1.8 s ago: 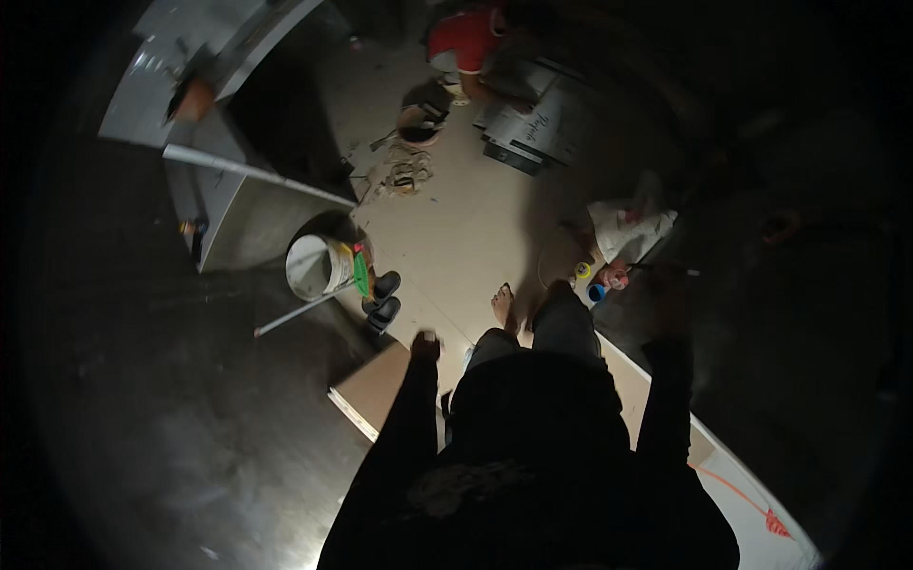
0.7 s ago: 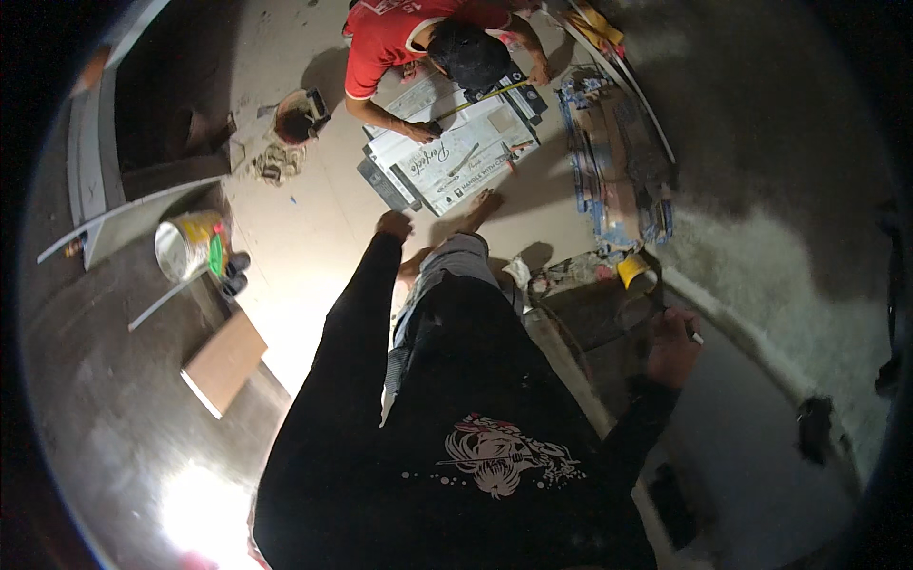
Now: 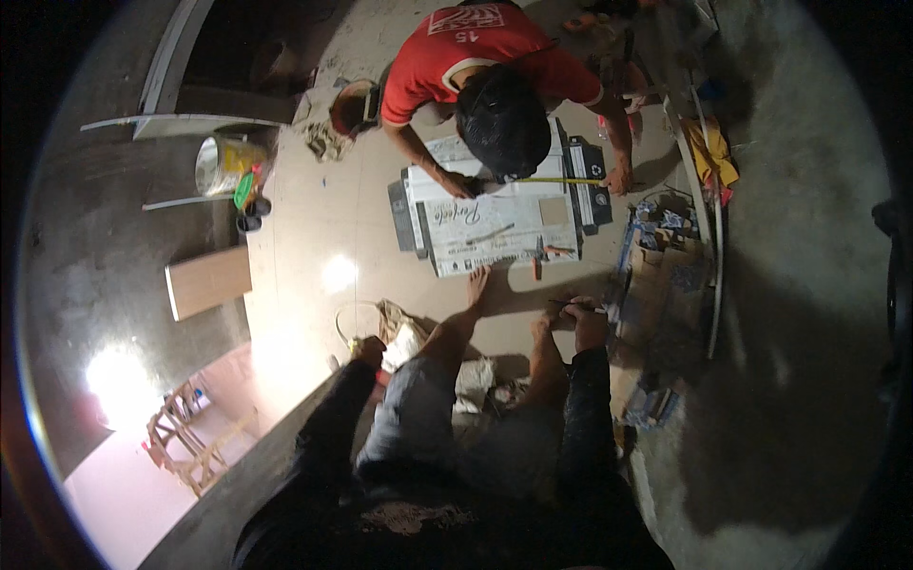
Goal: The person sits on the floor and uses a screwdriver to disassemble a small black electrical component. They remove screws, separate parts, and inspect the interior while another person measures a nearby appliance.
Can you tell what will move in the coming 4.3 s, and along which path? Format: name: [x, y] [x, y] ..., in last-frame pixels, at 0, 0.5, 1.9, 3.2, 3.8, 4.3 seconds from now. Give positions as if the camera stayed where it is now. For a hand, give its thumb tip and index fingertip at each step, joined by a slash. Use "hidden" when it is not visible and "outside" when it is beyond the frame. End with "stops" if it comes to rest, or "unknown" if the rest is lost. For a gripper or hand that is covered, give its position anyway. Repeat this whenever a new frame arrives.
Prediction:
black marker pen with white end: [582, 306] [531, 221] [528, 210] [500, 196] stops
left hand: [383, 348]/[380, 349] [459, 251]/[461, 252] [478, 213]/[476, 200] [474, 188]/[473, 182] stops
right hand: [570, 305]/[572, 302] [531, 220]/[532, 219] [528, 212]/[529, 208] [494, 197]/[497, 194] stops

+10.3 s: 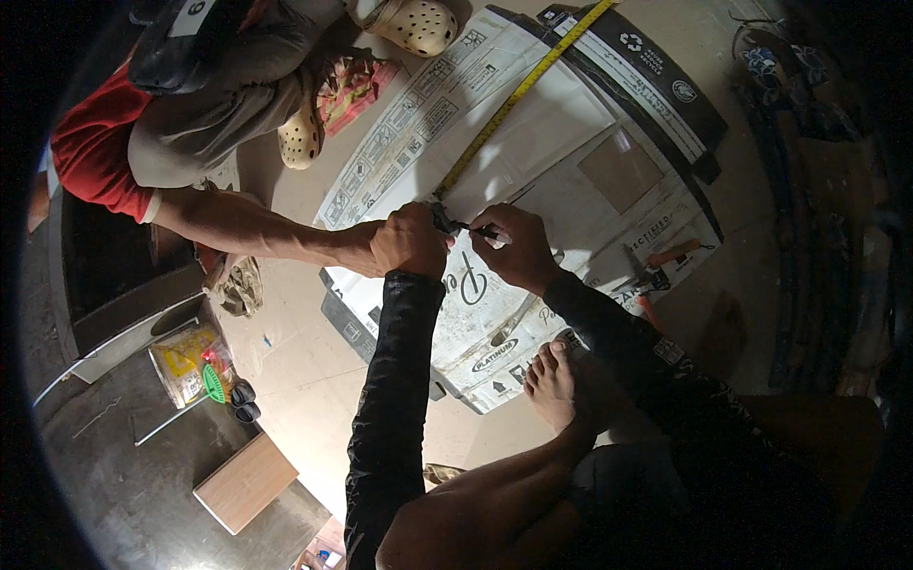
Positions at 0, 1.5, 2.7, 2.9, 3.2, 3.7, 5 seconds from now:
black marker pen with white end: [485, 232] [472, 197] [473, 205] [472, 205] [472, 204] [466, 197] [469, 161]
right hand: [475, 235]/[476, 226] [458, 202]/[463, 195] [460, 213]/[464, 201] [458, 210]/[462, 199] [459, 213]/[463, 202] [455, 202]/[459, 194] [460, 175]/[460, 169]

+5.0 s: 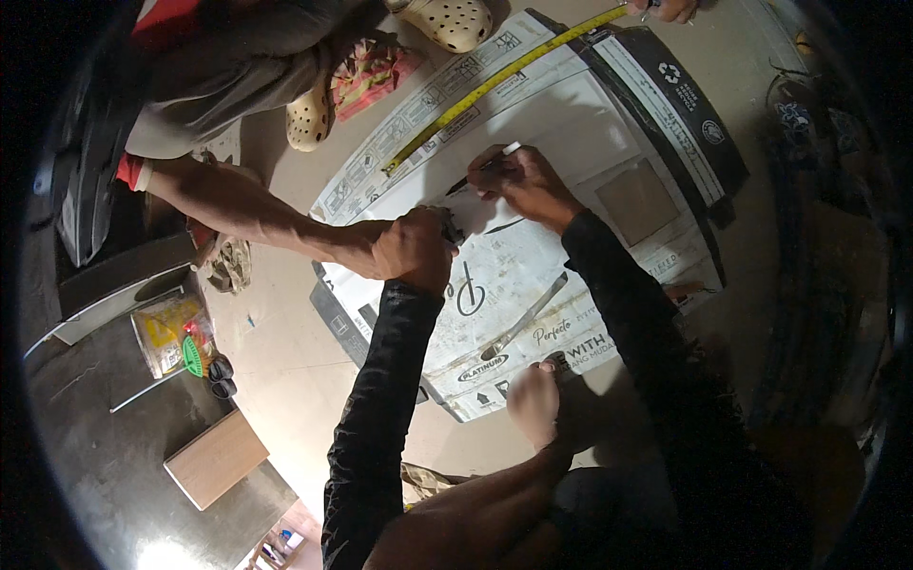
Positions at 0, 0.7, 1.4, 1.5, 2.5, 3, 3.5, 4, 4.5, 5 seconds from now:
black marker pen with white end: [484, 168] [466, 177] [469, 176] [470, 176] [472, 181] [475, 183] [523, 167] [557, 188] [569, 199] [583, 200]
left hand: [442, 238]/[441, 222] [441, 235]/[438, 218] [448, 239]/[437, 219] [446, 240]/[437, 221] [444, 236]/[435, 236] [444, 240]/[436, 230] [447, 235]/[437, 225] [446, 225]/[442, 223] [450, 217]/[449, 219] [455, 213]/[454, 214]
right hand: [472, 182]/[473, 175] [459, 189]/[463, 180] [461, 188]/[466, 185] [461, 189]/[465, 187] [461, 193]/[465, 189] [461, 190]/[471, 192] [513, 167]/[512, 169] [560, 181]/[557, 183] [576, 192]/[573, 189] [584, 195]/[583, 191]

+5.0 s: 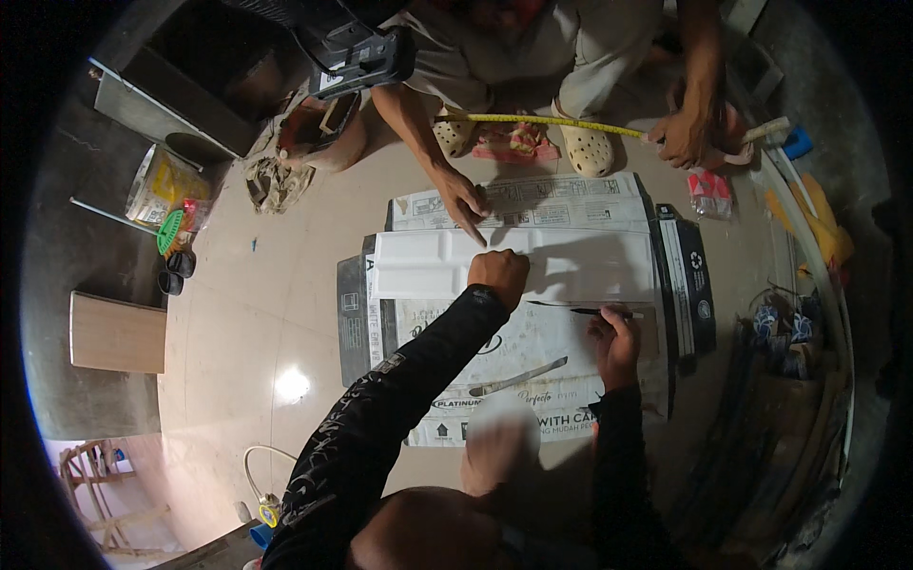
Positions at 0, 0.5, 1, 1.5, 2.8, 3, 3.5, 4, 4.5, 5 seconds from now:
black marker pen with white end: [603, 313] [592, 303] [540, 263] [536, 262] [528, 269] [528, 270] [529, 269] [555, 266] [563, 254] [543, 247]
small black electrical box: [509, 286] [510, 285] [500, 283] [495, 279] stops
left hand: [512, 275]/[510, 276] [501, 273]/[498, 273] [494, 287]/[493, 278] [493, 295]/[499, 274] [485, 307]/[491, 284] [484, 308]/[488, 285] [488, 303]/[490, 281] [490, 299]/[492, 273] [492, 285]/[490, 276] [491, 301]/[496, 278]
right hand: [606, 310]/[606, 308] [586, 300]/[582, 299] [533, 264]/[534, 259] [527, 265]/[528, 261] [523, 274]/[525, 268] [523, 274]/[524, 268] [525, 271]/[525, 267] [547, 265]/[545, 267] [555, 252]/[551, 253] [532, 251]/[533, 250]

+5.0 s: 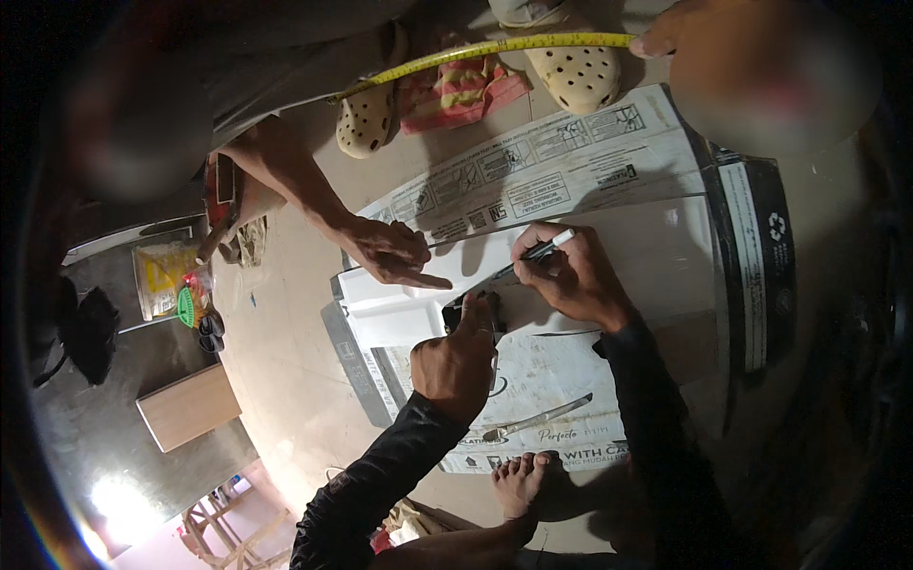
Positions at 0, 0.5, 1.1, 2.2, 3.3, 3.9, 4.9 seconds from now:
black marker pen with white end: [535, 254] [511, 275] [509, 281] [525, 263] [553, 274] [548, 259] [564, 272]
small black electrical box: [475, 313] [474, 316] [474, 318] [475, 316] [524, 293] [502, 290] [497, 297]
left hand: [481, 340]/[482, 307] [485, 355]/[483, 329] [487, 354]/[484, 332] [489, 347]/[489, 318] [503, 307]/[494, 298] [465, 324]/[446, 306] [394, 363]/[415, 350]
right hand: [518, 268]/[522, 261] [503, 285]/[508, 277] [505, 290]/[512, 283] [514, 275]/[521, 272] [517, 291]/[532, 294] [523, 285]/[548, 284] [529, 300]/[550, 295]

